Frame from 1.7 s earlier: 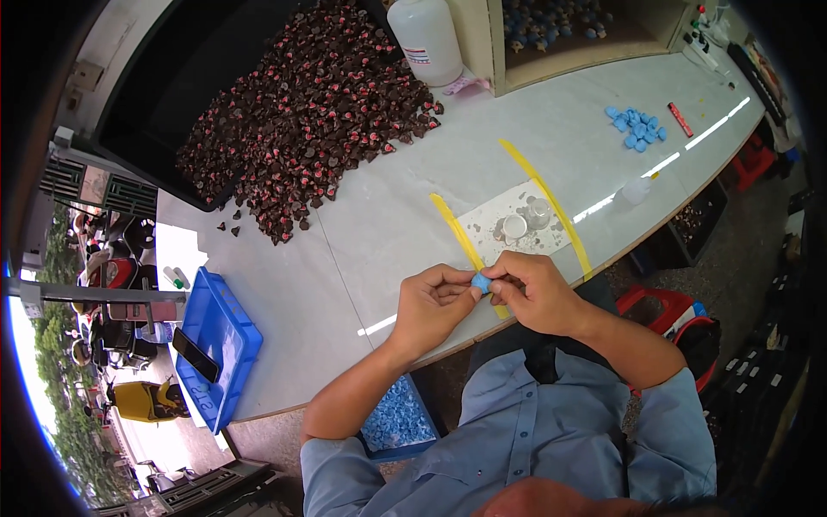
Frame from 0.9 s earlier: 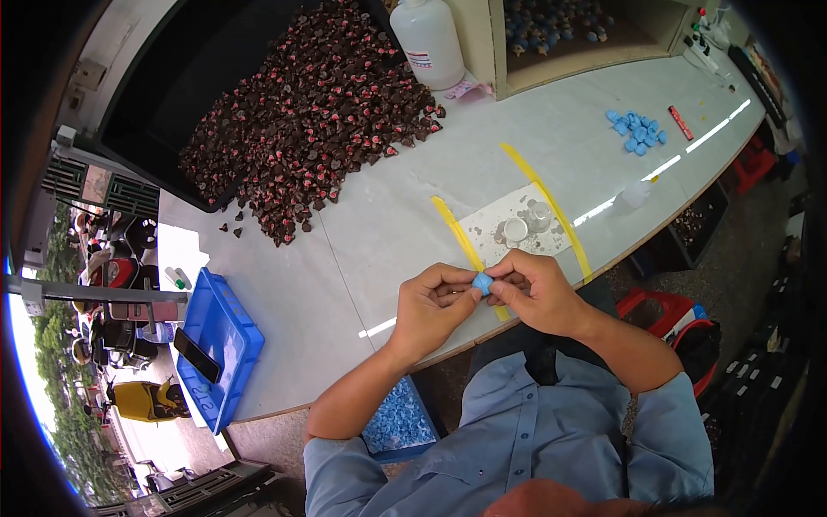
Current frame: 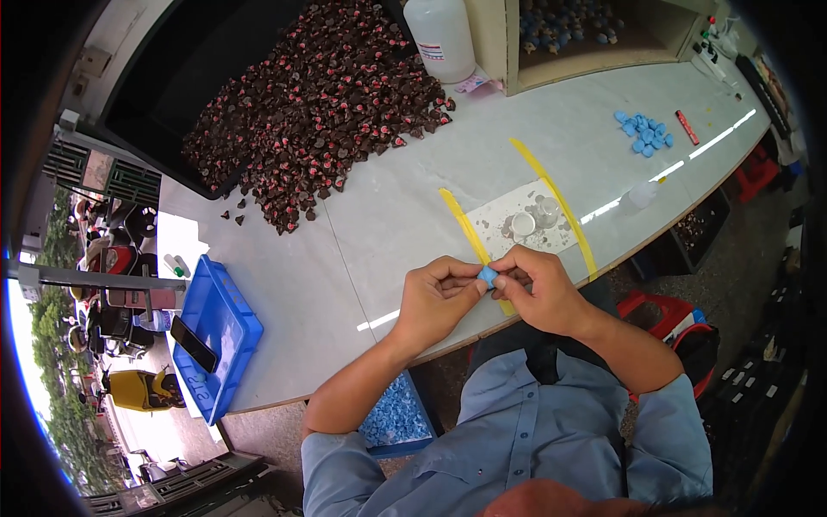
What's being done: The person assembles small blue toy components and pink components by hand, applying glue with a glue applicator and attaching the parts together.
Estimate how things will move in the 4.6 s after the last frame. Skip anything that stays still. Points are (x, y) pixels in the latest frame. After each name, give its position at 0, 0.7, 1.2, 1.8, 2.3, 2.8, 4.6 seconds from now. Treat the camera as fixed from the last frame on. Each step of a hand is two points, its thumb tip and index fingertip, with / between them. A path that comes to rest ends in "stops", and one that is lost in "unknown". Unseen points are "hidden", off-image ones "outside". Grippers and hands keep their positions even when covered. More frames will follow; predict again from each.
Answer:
small light blue toy piece: (487, 277) (493, 284) (495, 289) (496, 294) (492, 296) (488, 290) (498, 289)
left hand: (483, 282)/(481, 269) (488, 293)/(485, 264) (488, 292)/(492, 268) (487, 297)/(488, 285) (486, 300)/(487, 284) (489, 296)/(483, 280) (490, 292)/(491, 274)
right hand: (501, 279)/(495, 272) (500, 294)/(490, 268) (491, 311)/(491, 274) (482, 321)/(505, 282) (487, 312)/(499, 287) (490, 303)/(498, 284) (512, 290)/(502, 269)

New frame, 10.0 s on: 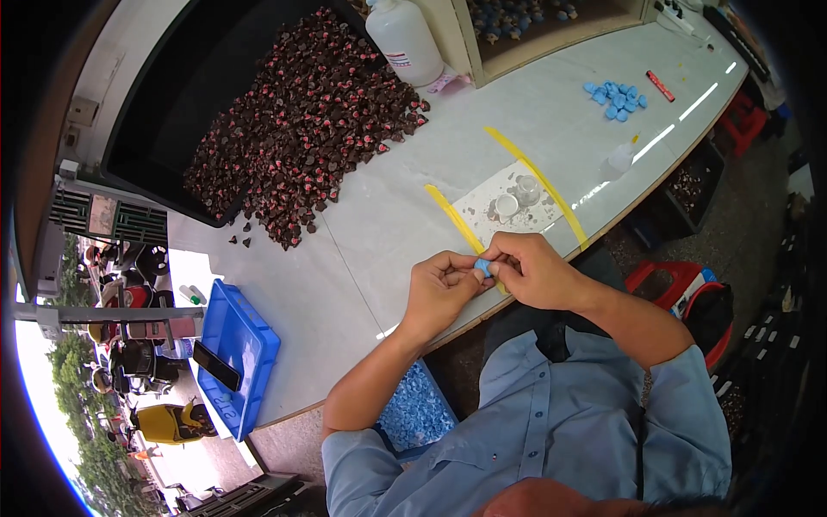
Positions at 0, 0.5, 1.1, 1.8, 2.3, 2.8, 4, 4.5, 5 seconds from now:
small light blue toy piece: (483, 268) (487, 267) (497, 257) (504, 254) (484, 257) (480, 252) (484, 261) stops
left hand: (479, 270)/(481, 261) (481, 270)/(484, 261) (493, 258)/(489, 252) (501, 256)/(498, 252) (481, 260)/(481, 253) (475, 259)/(474, 245) (485, 273)/(469, 255) (476, 270)/(468, 251) (482, 280)/(469, 243)
right hand: (497, 265)/(492, 264) (501, 266)/(495, 264) (503, 252)/(500, 253) (510, 248)/(505, 248) (494, 255)/(487, 254) (489, 265)/(475, 236) (494, 269)/(475, 247) (495, 273)/(472, 251) (498, 271)/(481, 252)

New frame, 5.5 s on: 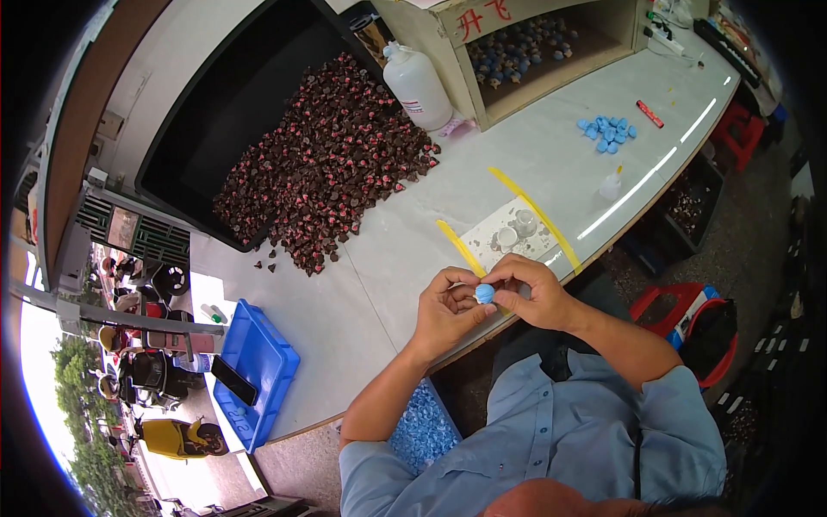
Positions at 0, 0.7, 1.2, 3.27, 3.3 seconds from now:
left hand: (490, 307)/(476, 277) (478, 287)/(479, 278) stops

